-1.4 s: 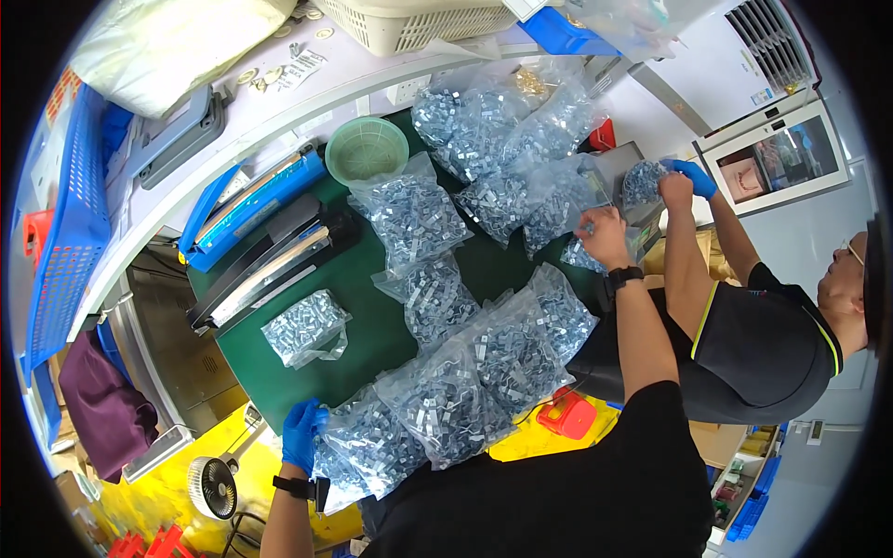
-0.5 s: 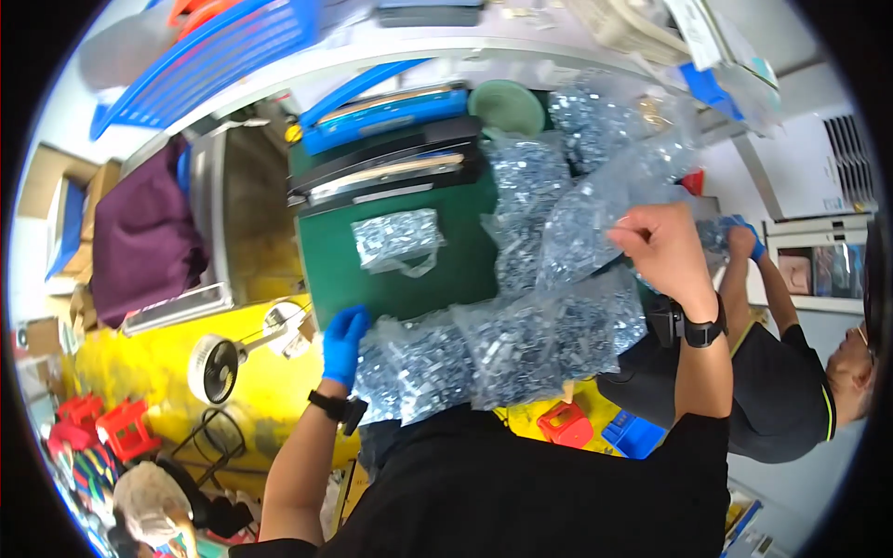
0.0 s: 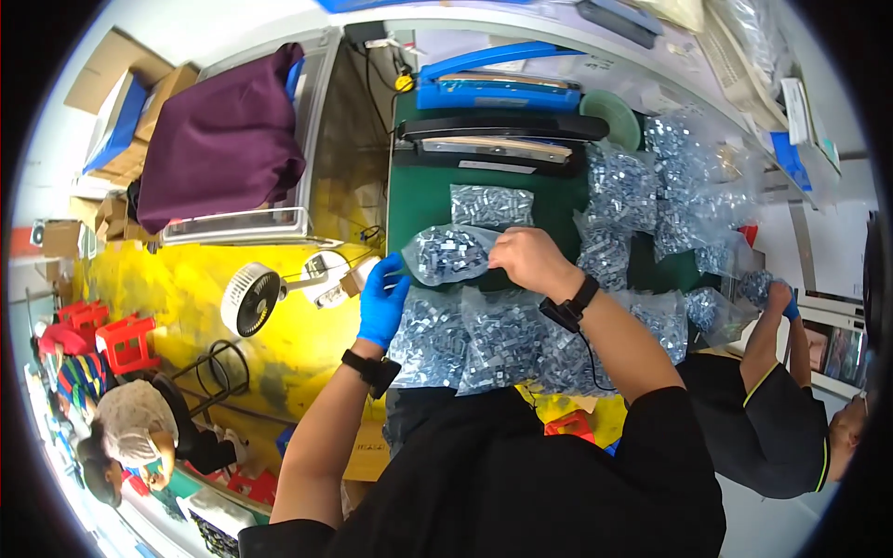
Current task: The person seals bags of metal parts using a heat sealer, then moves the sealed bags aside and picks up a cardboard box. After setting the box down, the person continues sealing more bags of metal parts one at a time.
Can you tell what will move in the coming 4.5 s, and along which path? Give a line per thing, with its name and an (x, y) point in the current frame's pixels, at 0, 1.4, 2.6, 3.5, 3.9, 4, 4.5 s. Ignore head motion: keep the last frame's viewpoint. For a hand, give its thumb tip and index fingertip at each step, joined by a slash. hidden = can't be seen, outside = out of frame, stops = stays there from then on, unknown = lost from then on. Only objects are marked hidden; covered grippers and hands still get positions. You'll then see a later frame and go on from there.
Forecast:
clear bag of metal parts: (449, 255) (455, 254) (484, 212) (487, 188) stops
left hand: (407, 279)/(399, 260) (413, 256)/(408, 252) (433, 198)/(430, 210) (443, 155)/(443, 162) (444, 148)/(446, 157) (444, 149)/(447, 158) (447, 156)/(450, 159)
right hand: (499, 264)/(501, 263) (492, 252)/(494, 250) (539, 203)/(531, 208) (535, 166)/(529, 172) (534, 161)/(526, 168) (535, 160)/(526, 167) (540, 154)/(529, 164)

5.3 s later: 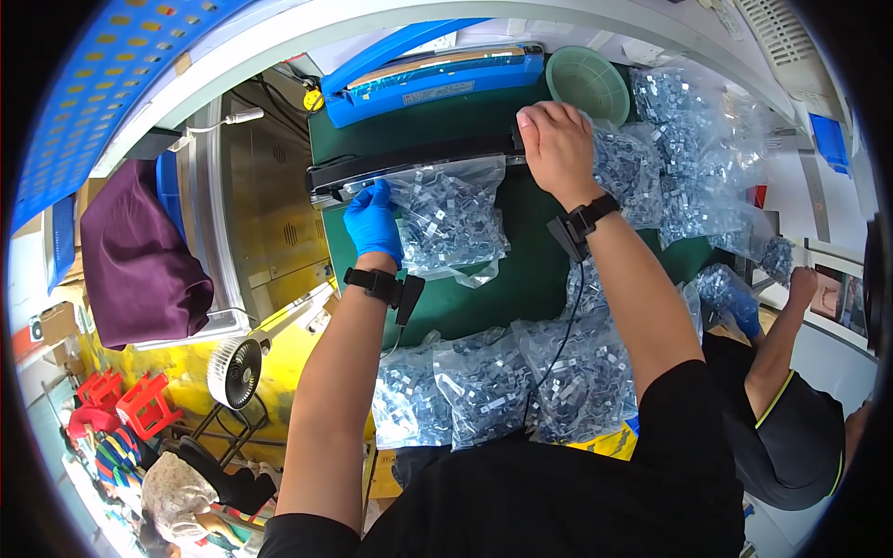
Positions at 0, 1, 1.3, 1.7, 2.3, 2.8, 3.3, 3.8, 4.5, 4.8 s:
left hand: (383, 181)/(388, 186) (379, 280)/(382, 303) (382, 278)/(382, 307) stops
right hand: (527, 117)/(528, 113) (526, 119)/(525, 121) (526, 118)/(524, 121) (526, 124)/(526, 118) (549, 205)/(558, 165) (509, 272)/(515, 263) (511, 273)/(513, 266) (510, 264)/(514, 261) (499, 164)/(496, 165) (497, 160)/(496, 162)

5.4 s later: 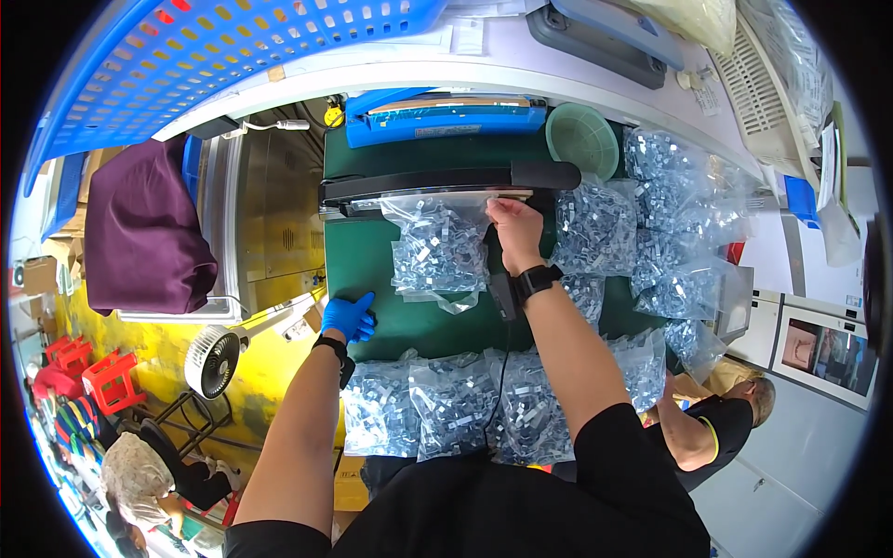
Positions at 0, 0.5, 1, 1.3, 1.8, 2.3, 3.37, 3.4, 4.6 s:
clear bag of metal parts: (441, 237) (441, 237) (444, 237) (443, 237) (441, 237) (440, 236) (453, 249) (453, 246) (580, 302)
left hand: (375, 294)/(368, 320) (374, 294)/(369, 320) (375, 294)/(368, 321) (376, 294)/(368, 321) (376, 294)/(371, 320) (439, 241)/(421, 222) (444, 291)/(438, 241) (444, 289)/(438, 240) (585, 323)/(565, 302)
right hand: (491, 202)/(492, 202) (497, 190)/(499, 191) (498, 191)/(494, 192) (501, 192)/(501, 193) (496, 207)/(494, 207) (481, 203)/(476, 211) (464, 275)/(474, 251) (461, 280)/(471, 254) (608, 310)/(609, 308)

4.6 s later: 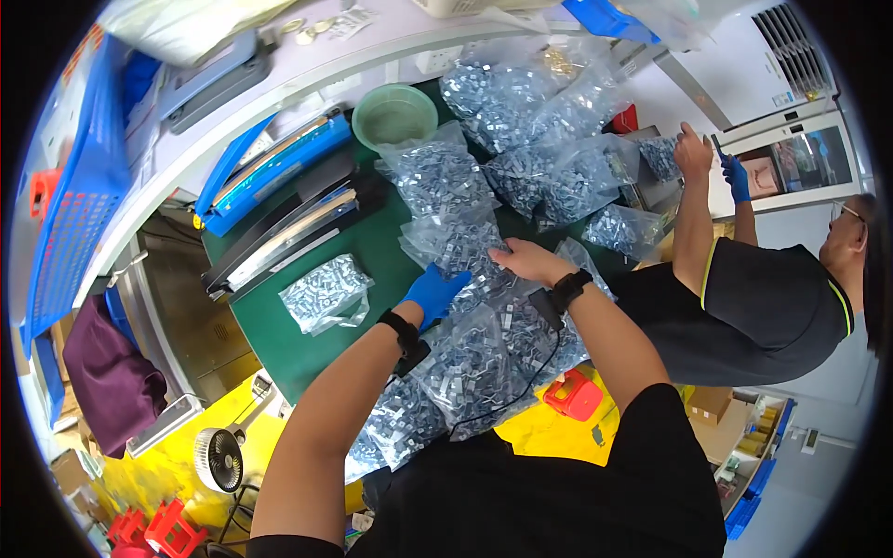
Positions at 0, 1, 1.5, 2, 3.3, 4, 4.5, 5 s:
clear bag of metal parts: (579, 186) (581, 197) (349, 304) (310, 354) (321, 347) (320, 356) (319, 352) (311, 326)
left hand: (467, 275)/(448, 265) (342, 359)/(348, 350) (314, 388)/(319, 377) (300, 384)/(274, 363) (295, 356)/(292, 351) (285, 370)/(281, 373) (274, 361)/(275, 365) (256, 336)/(262, 344)
right hand: (488, 250)/(499, 247) (608, 171)/(613, 173) (379, 303)/(384, 299) (348, 351)/(347, 352) (340, 347)/(344, 332) (348, 338)/(355, 340) (350, 321)/(356, 327) (345, 282)/(350, 291)

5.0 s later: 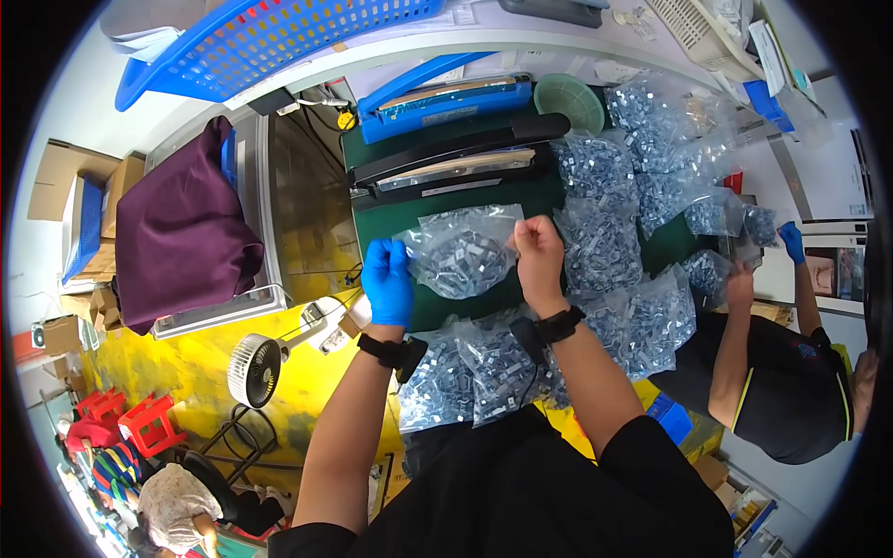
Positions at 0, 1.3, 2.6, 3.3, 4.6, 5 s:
clear bag of metal parts: (460, 255) (458, 208) stops
left hand: (400, 244)/(403, 254) (407, 178)/(411, 182) (411, 180)/(415, 187) (404, 178)/(406, 182) (397, 220)/(407, 229) (407, 284)/(404, 305)
right hand: (517, 224)/(518, 235) (503, 163)/(504, 171) (500, 163)/(496, 172) (500, 160)/(497, 172) (513, 135)/(515, 135) (512, 138)/(514, 138)

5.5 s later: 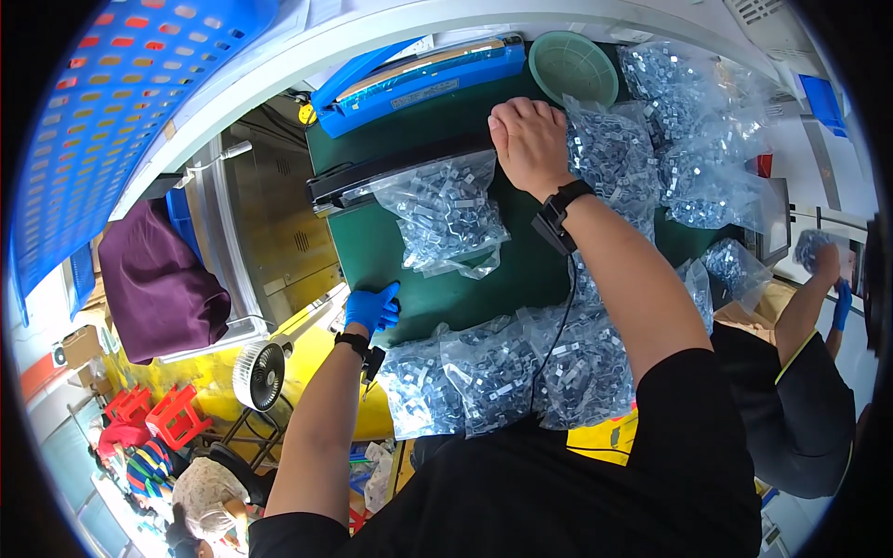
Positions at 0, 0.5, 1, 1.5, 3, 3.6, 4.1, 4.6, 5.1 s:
black heat sealer: (419, 160) (451, 166) stops
flattened cardboard box: hidden hidden hidden (575, 379) (535, 307) (541, 312) (580, 319) (586, 324) (562, 317)
left hand: (398, 284)/(394, 308) (397, 282)/(389, 306) (389, 273)/(378, 298) (369, 275)/(373, 289) unknown
right hand: (498, 120)/(502, 119) (521, 122)/(523, 92) (723, 406)/(709, 396) (591, 440)/(585, 439) (508, 364)/(497, 370) (518, 363)/(506, 365) (562, 358)/(560, 360) (570, 365)/(571, 368) (555, 347)/(540, 348)

